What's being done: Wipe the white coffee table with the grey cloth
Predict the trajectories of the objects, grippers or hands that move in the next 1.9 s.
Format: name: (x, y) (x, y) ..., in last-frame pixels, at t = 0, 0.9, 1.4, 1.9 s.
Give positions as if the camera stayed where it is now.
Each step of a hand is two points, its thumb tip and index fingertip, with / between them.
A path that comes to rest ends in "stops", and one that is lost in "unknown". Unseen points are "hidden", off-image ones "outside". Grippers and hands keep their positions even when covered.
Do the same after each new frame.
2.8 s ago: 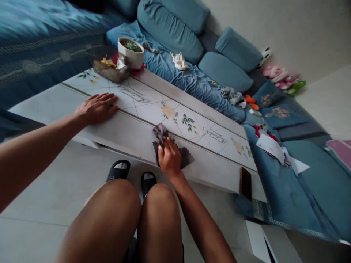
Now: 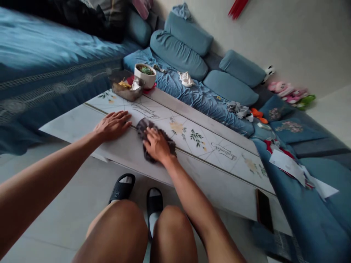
grey cloth: (154, 139) (198, 120) (209, 143) (173, 107)
left hand: (131, 123)/(133, 115) (163, 115)/(162, 109) (161, 114)/(163, 109) (158, 110)/(161, 102)
right hand: (149, 140)/(149, 133) (192, 115)/(193, 114) (205, 141)/(205, 137) (168, 104)/(168, 102)

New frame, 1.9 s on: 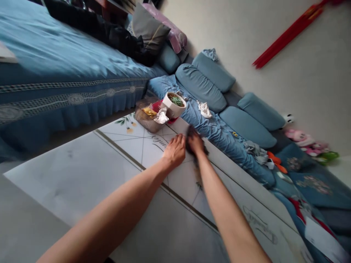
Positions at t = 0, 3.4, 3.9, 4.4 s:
grey cloth: (194, 142) hidden (214, 235) hidden
left hand: (181, 146)/(185, 136) (201, 156)/(202, 156) (193, 153)/(198, 151) (191, 152)/(196, 151)

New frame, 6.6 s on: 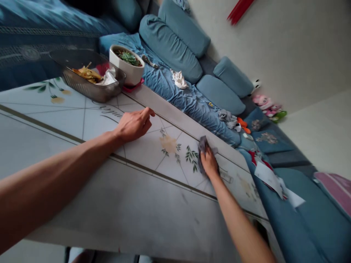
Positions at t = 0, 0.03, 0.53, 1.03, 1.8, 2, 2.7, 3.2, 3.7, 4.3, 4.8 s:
grey cloth: (206, 154) (208, 162) (217, 155) (220, 183) (223, 191) (224, 192) (214, 144) (230, 232) (227, 220) (200, 136) (202, 187)
left hand: (148, 119)/(153, 115) (148, 119)/(153, 115) (151, 123)/(156, 118) (150, 120)/(151, 115) (151, 123)/(153, 117) (152, 123)/(155, 118) (152, 124)/(158, 119) stops
right hand: (202, 150)/(203, 144) (204, 160)/(204, 151) (213, 153)/(213, 147) (218, 182)/(219, 171) unknown

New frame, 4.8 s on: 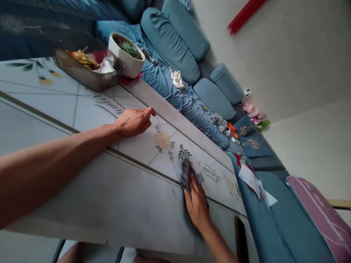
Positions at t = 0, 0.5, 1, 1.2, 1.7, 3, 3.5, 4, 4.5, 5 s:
grey cloth: (191, 184) (188, 133) (192, 198) (188, 160) (187, 175) (179, 133) (176, 187) (163, 138) (186, 202) (166, 174)
right hand: (186, 187)/(186, 171) (184, 129)/(184, 126) (186, 205)/(187, 187) (185, 162)/(184, 152) (183, 176)/(183, 162) (174, 131)/(175, 126) (169, 192)/(167, 173) (153, 137)/(149, 125) (186, 220)/(180, 199) (164, 180)/(157, 165)

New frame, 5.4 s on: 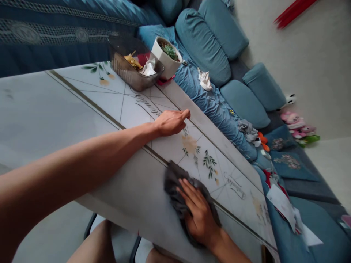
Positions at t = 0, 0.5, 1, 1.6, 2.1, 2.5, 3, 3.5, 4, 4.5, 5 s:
grey cloth: (186, 196) (209, 228) (194, 133) (218, 179) (213, 190) (175, 172) (170, 164) (72, 89) (182, 116) (211, 146) (179, 114)
left hand: (181, 122)/(188, 119) (180, 120)/(187, 115) (178, 117)/(184, 113) (175, 115)/(179, 111) (189, 127)/(183, 129) (173, 197)/(175, 169) (170, 178)/(175, 163) (90, 102)/(97, 94) (185, 123)/(185, 120) (208, 153)/(213, 150) (184, 123)/(183, 118)
right hand: (184, 207)/(175, 187) (208, 244)/(198, 221) (189, 133)/(188, 125) (212, 175)/(212, 165) (206, 185)/(204, 171) (168, 167)/(169, 154) (204, 172)/(198, 180) (188, 159)/(182, 163) (185, 162)/(180, 169) (225, 166)/(216, 176) (213, 157)/(204, 166)

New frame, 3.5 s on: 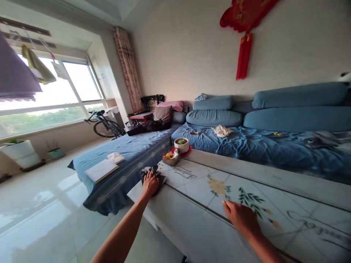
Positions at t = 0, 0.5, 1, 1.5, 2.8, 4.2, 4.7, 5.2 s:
grey cloth: (153, 178) (206, 168) (250, 184) (203, 168) (206, 212) (237, 216) (235, 217) (214, 228)
left hand: (158, 181)/(160, 176) (210, 172)/(211, 170) (253, 194)/(259, 189) (209, 172)/(209, 170) (204, 215)/(214, 205) (232, 225)/(247, 220) (231, 222)/(244, 217) (211, 232)/(225, 225)
right hand: (224, 202)/(226, 212) (222, 206)/(225, 217) (252, 195)/(256, 212) (248, 193)/(246, 207) (250, 193)/(246, 201) (263, 191)/(268, 204) (260, 190)/(262, 202) (263, 192)/(269, 205)

